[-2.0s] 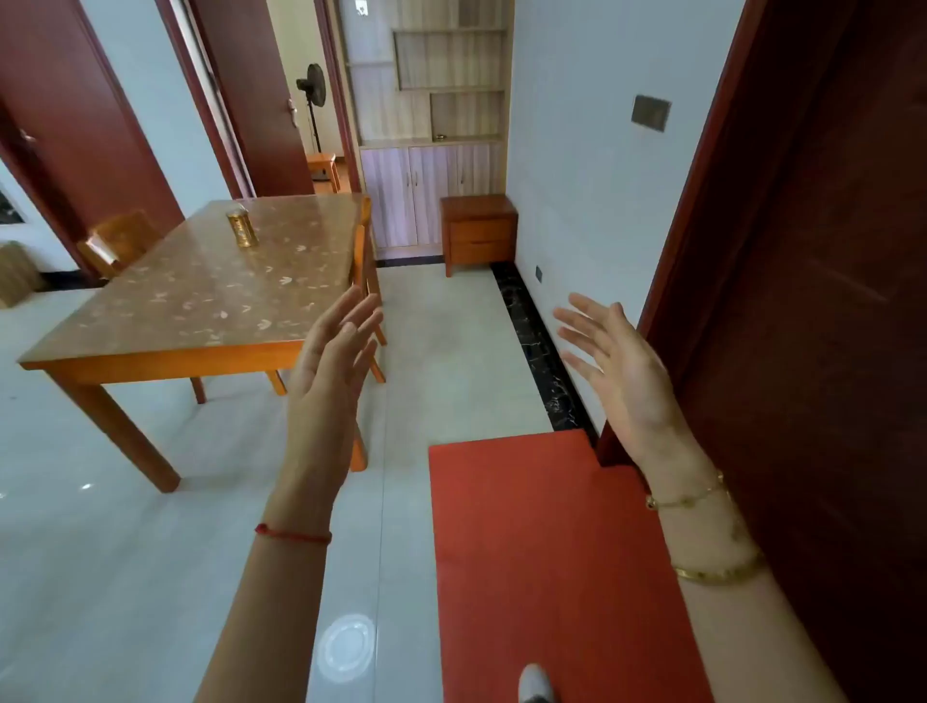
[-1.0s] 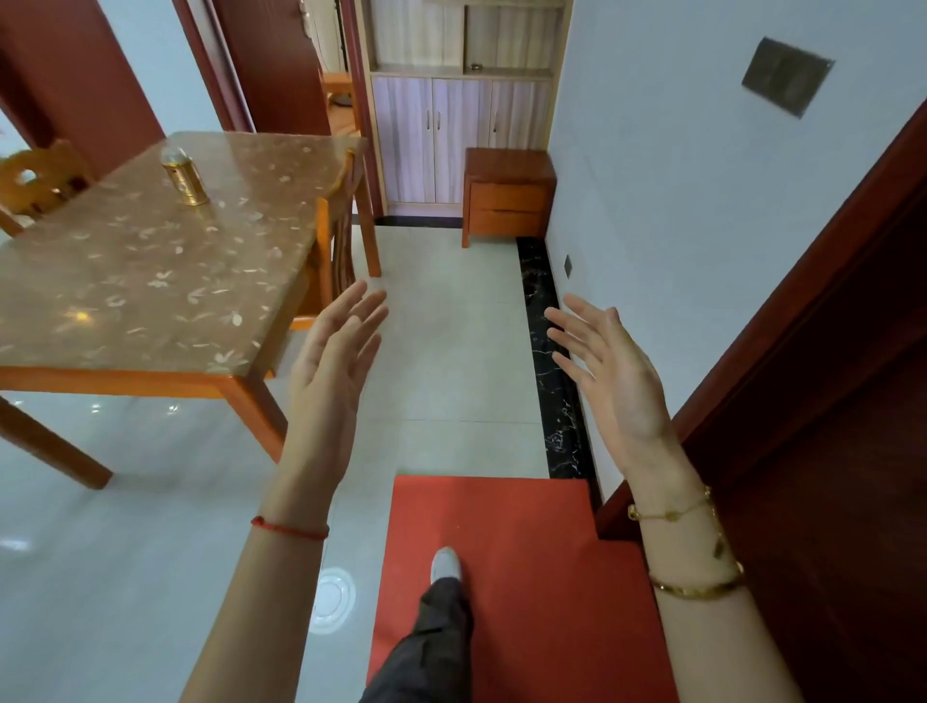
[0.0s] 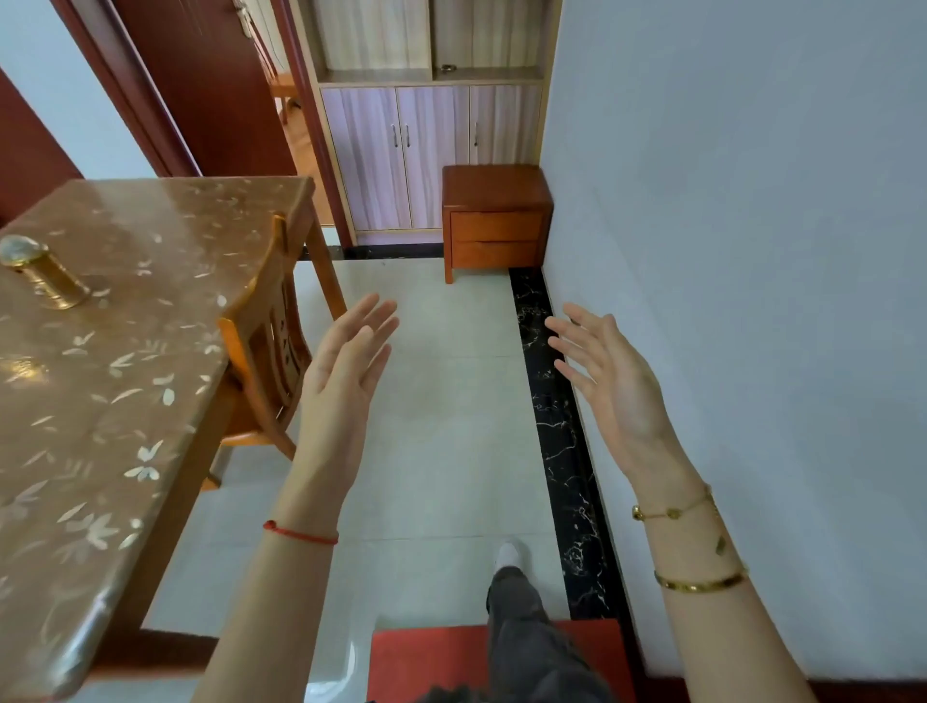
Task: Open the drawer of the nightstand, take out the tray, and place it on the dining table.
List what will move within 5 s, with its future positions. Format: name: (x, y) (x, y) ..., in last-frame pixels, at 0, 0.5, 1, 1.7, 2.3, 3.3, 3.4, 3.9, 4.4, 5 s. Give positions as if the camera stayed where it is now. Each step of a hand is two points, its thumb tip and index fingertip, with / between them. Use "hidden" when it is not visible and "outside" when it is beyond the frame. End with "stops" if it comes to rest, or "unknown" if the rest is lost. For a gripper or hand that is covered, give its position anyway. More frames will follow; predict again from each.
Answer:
left hand: (364, 325)/(380, 293) (437, 175)/(444, 159) (434, 128)/(439, 120) (446, 81)/(452, 73) (473, 72)/(476, 68) (478, 218)/(478, 218) (480, 227)/(480, 227) (488, 241)/(484, 245) (489, 241)/(490, 245) (489, 249)/(487, 250)
right hand: (604, 316)/(566, 306) (587, 177)/(561, 183) (545, 135)/(527, 143) (528, 92)/(515, 101) (537, 85)/(525, 94) (514, 222)/(508, 227) (512, 230)/(506, 235) (505, 240)/(504, 245) stops

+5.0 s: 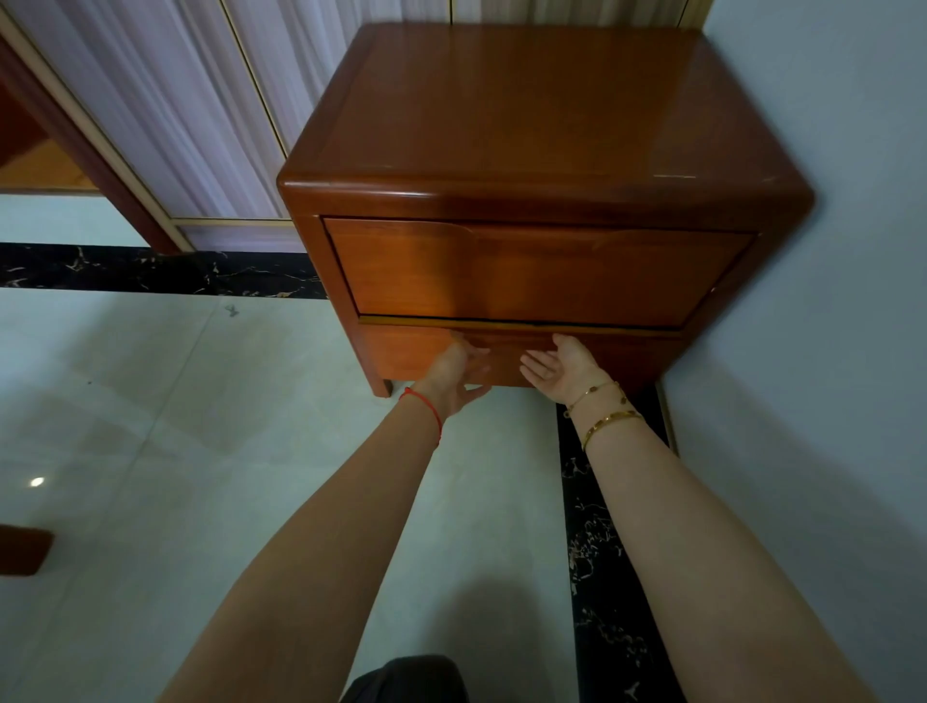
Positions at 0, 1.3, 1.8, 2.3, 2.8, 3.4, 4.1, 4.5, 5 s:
lower wooden nightstand drawer: (508, 358) (516, 462) stops
white tray with green leaf pattern: hidden (498, 387) (498, 387) (502, 383) (507, 379) (515, 410) hidden hidden hidden
left hand: (489, 356)/(482, 345) (458, 480)/(467, 482) (422, 380)/(420, 381) (424, 404)/(407, 404) (421, 376)/(419, 368) (381, 407)/(379, 376) unknown
right hand: (548, 340)/(543, 346) (600, 437)/(586, 475) (589, 408)/(593, 415) (597, 417)/(609, 423) (617, 387)/(617, 388) (675, 443)/(661, 432) unknown

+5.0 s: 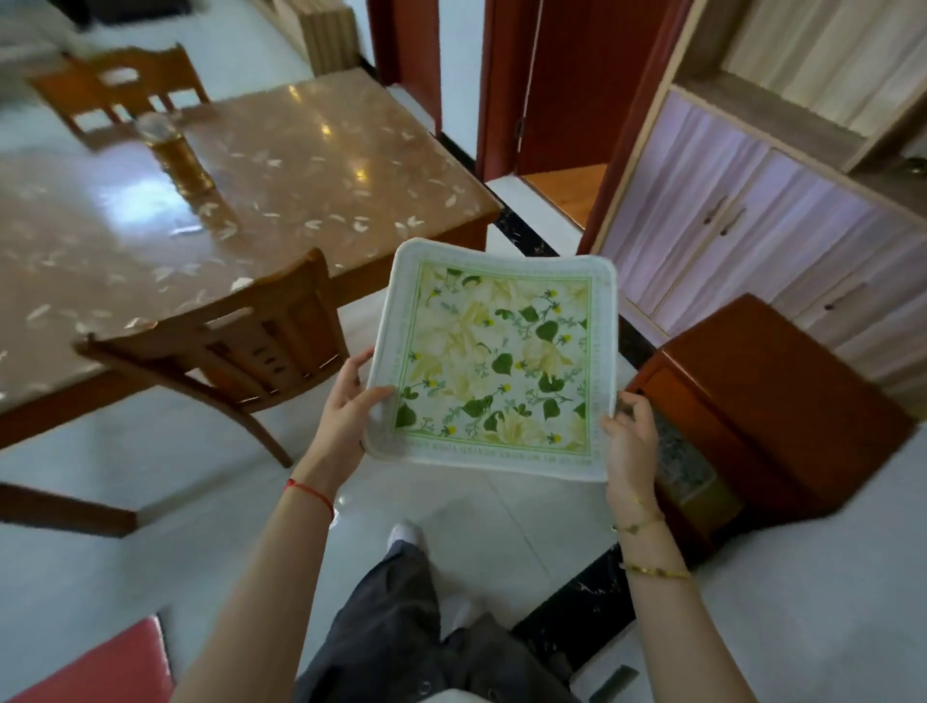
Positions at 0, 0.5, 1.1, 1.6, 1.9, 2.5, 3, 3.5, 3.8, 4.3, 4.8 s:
white tray with green leaf pattern: (495, 359) (288, 321) (173, 250) (186, 214) (208, 243) (229, 271) (231, 275) (244, 283) stops
left hand: (395, 392)/(388, 352) (189, 387)/(164, 351) (66, 303)/(42, 269) (109, 253)/(88, 226) (136, 270)/(121, 245) (150, 289)/(135, 278) (165, 238)/(154, 223) (185, 239)/(172, 225) (187, 240)/(162, 228) (169, 259)/(143, 244) (165, 294)/(136, 283)
right hand: (600, 421)/(604, 400) (403, 336)/(394, 317) (274, 253)/(269, 240) (267, 206)/(256, 196) (275, 226)/(268, 220) (279, 244)/(278, 241) (225, 218)/(227, 205) (226, 220)/(223, 207) (232, 218)/(239, 202) (249, 226)/(259, 209) (259, 251)/(276, 229)

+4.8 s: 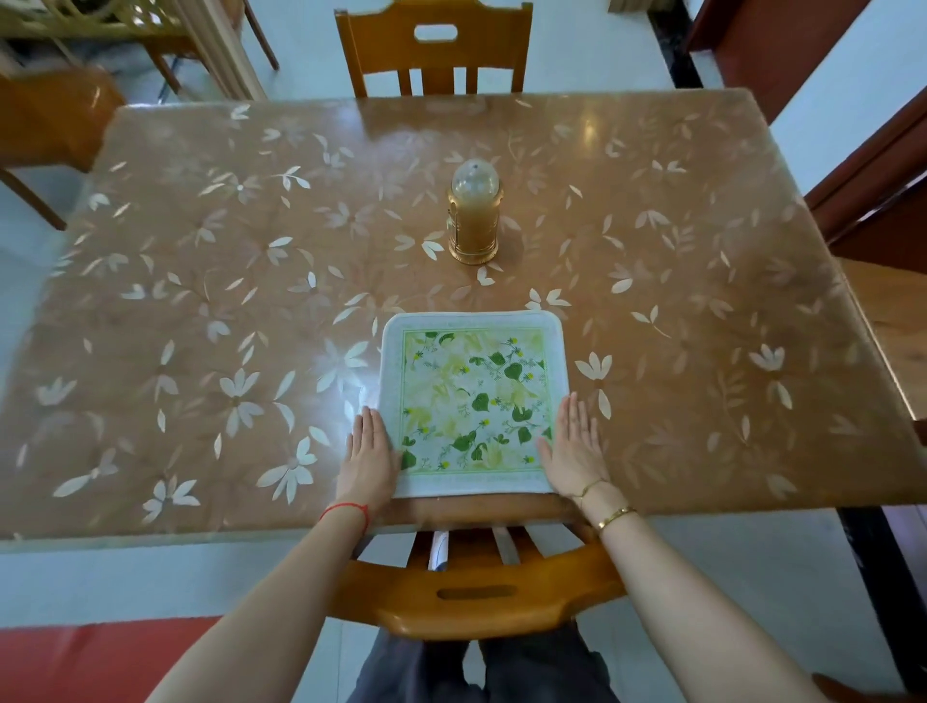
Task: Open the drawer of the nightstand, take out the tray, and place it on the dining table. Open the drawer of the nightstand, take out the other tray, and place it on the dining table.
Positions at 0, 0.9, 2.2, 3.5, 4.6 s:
left hand: (398, 446)/(369, 408) (388, 450)/(377, 419) outside outside outside
right hand: (538, 434)/(569, 397) (575, 440)/(600, 408) outside outside outside

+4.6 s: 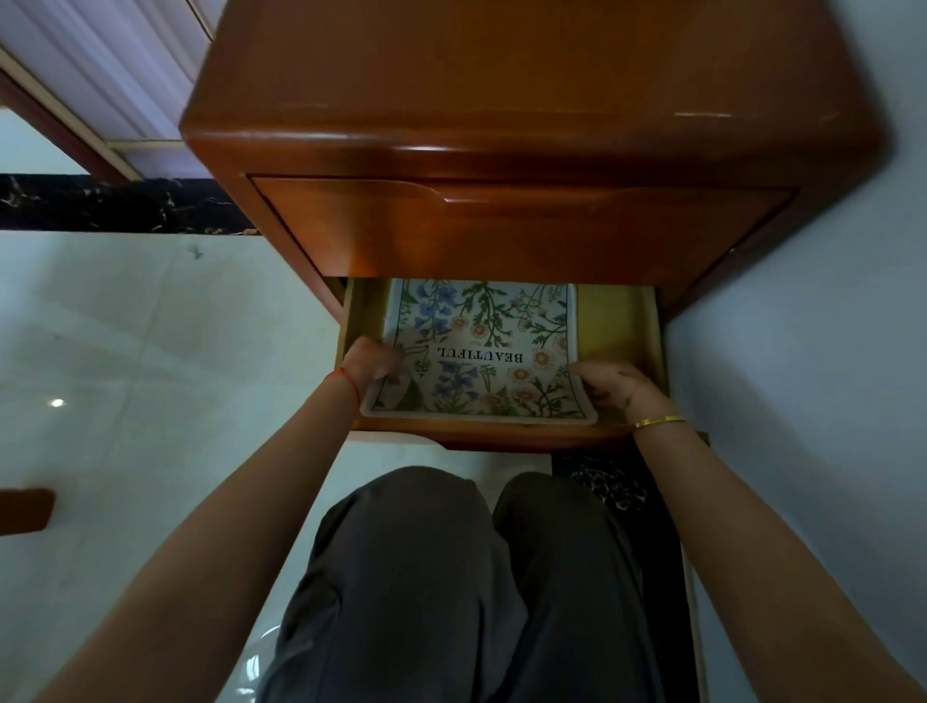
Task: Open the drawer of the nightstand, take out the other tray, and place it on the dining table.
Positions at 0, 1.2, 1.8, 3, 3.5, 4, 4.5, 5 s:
floral tray printed BEAUTIFUL: (481, 352) (438, 404) hidden hidden hidden hidden hidden hidden
left hand: (401, 361)/(391, 364) (101, 450)/(160, 354) unknown
right hand: (567, 368)/(569, 379) (756, 403)/(741, 372) unknown

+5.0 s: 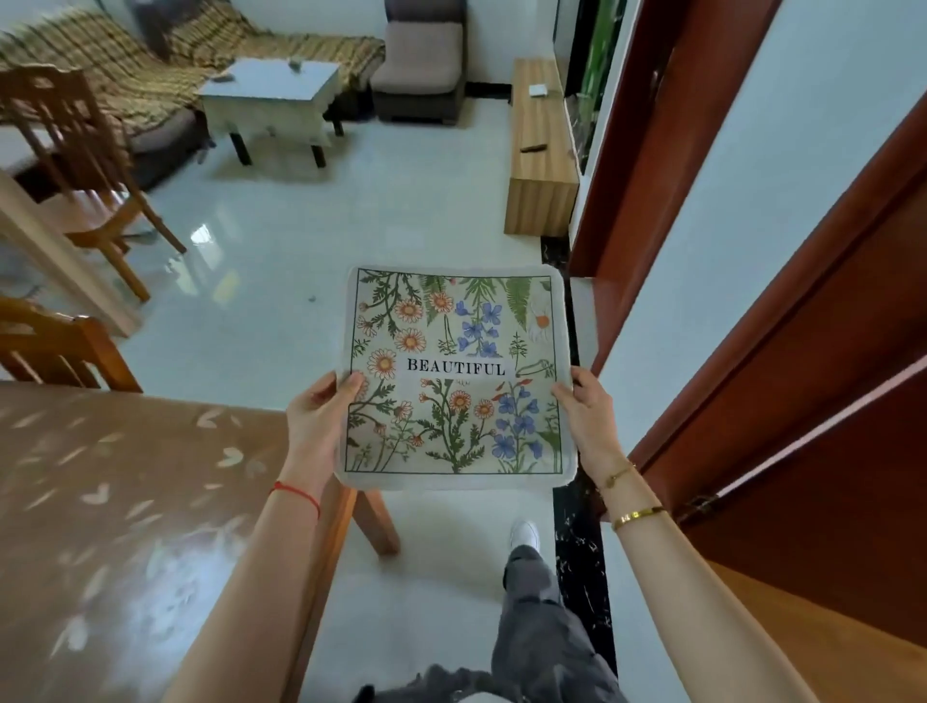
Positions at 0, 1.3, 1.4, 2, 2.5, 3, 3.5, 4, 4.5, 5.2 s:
floral tray printed BEAUTIFUL: (456, 374) (277, 215) (252, 211) (120, 219) (10, 233) outside outside outside outside outside
left hand: (363, 380)/(361, 376) (228, 247)/(221, 243) (204, 245)/(198, 240) (91, 251)/(69, 235) (22, 264)/outside outside outside (13, 451)/(24, 479) (23, 455)/(15, 485) outside
right hand: (555, 387)/(551, 377) (326, 189)/(320, 187) (300, 184)/(294, 182) (153, 189)/(147, 191) (6, 200)/(1, 203) outside outside outside outside outside

